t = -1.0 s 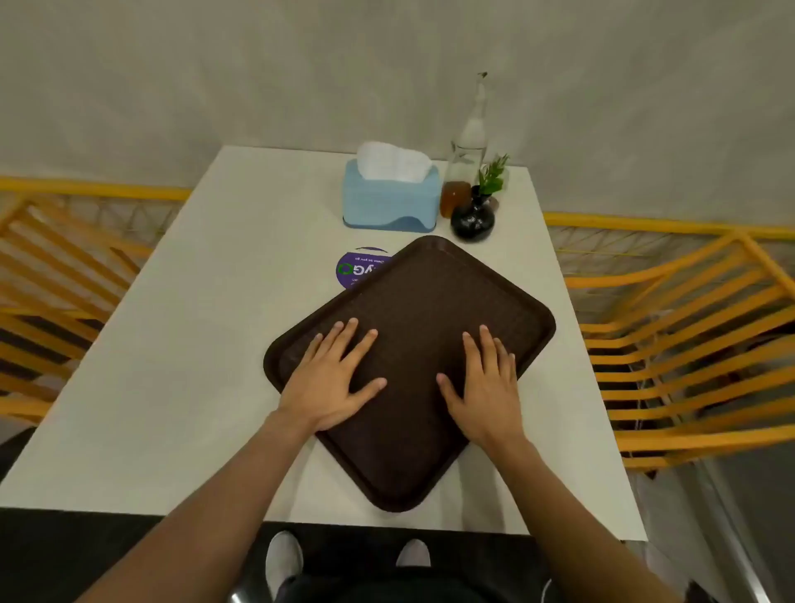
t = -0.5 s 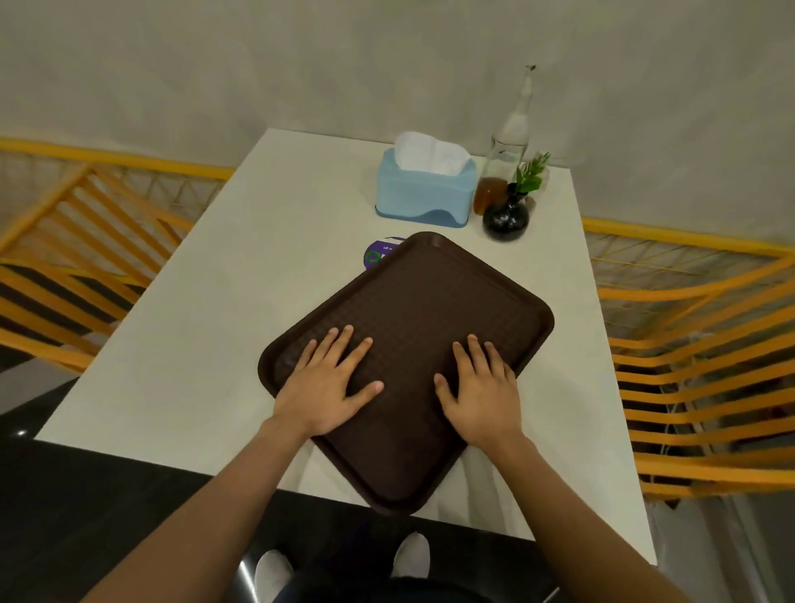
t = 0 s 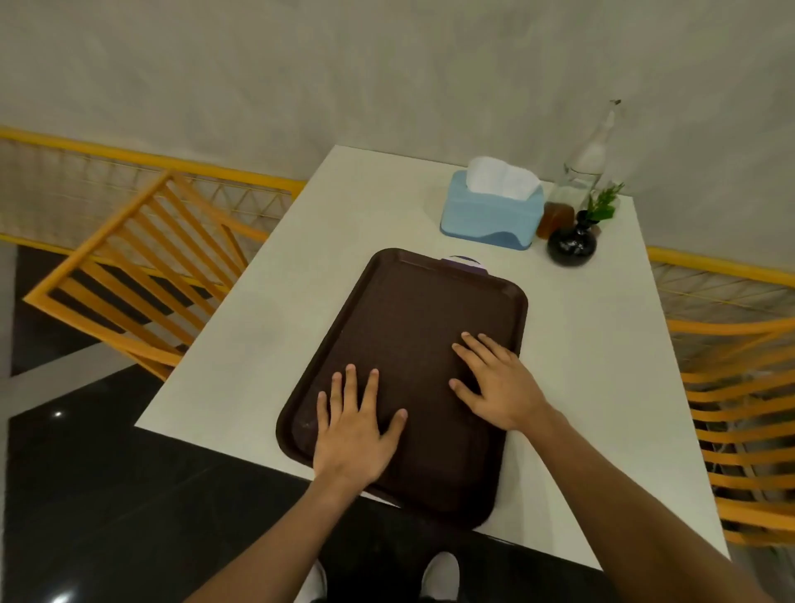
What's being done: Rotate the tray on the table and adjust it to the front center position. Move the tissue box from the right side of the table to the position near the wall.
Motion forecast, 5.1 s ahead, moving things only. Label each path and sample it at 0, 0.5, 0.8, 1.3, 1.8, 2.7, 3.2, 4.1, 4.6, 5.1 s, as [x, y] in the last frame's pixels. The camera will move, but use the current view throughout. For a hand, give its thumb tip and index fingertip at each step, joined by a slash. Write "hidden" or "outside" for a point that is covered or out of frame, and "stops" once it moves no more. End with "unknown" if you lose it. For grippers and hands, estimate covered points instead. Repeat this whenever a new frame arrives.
dark brown plastic tray: [411, 373] [391, 354] [387, 354] [348, 313] [327, 293] [326, 311] [327, 298] [325, 301] [327, 278] [327, 278]
left hand: [402, 407]/[370, 366] [318, 353]/[322, 329] [302, 352]/[299, 319] [264, 318]/[260, 293] [250, 285]/[250, 264] [250, 303]/[253, 278] [251, 292]/[254, 266] [251, 290]/[254, 265] [299, 246]/[304, 224] [450, 213]/[436, 183]
right hand: [453, 378]/[457, 344] [473, 356]/[474, 351] [476, 379]/[488, 367] [419, 323]/[436, 302] [381, 311]/[415, 290] [382, 334]/[419, 310] [380, 322]/[416, 300] [382, 322]/[419, 301] [432, 283]/[466, 269] [516, 231]/[549, 211]

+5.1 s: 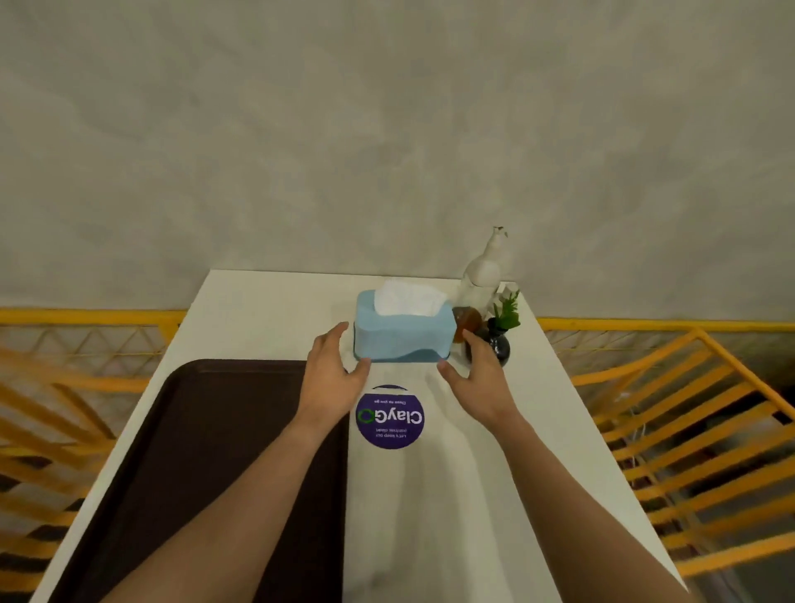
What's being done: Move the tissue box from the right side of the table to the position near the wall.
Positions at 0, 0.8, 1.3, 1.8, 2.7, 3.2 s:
light blue tissue box: [404, 326] [406, 326] [391, 311] [288, 277] [240, 297] [247, 277]
left hand: [368, 358]/[344, 324] [388, 350]/[362, 334] [366, 332]/[347, 316] [254, 293]/[236, 277] [208, 320]/[185, 298] [216, 306]/[203, 284]
right hand: [439, 360]/[464, 331] [428, 361]/[446, 332] [414, 341]/[434, 324] [306, 301]/[333, 289] [262, 316]/[287, 305] [265, 305]/[287, 291]

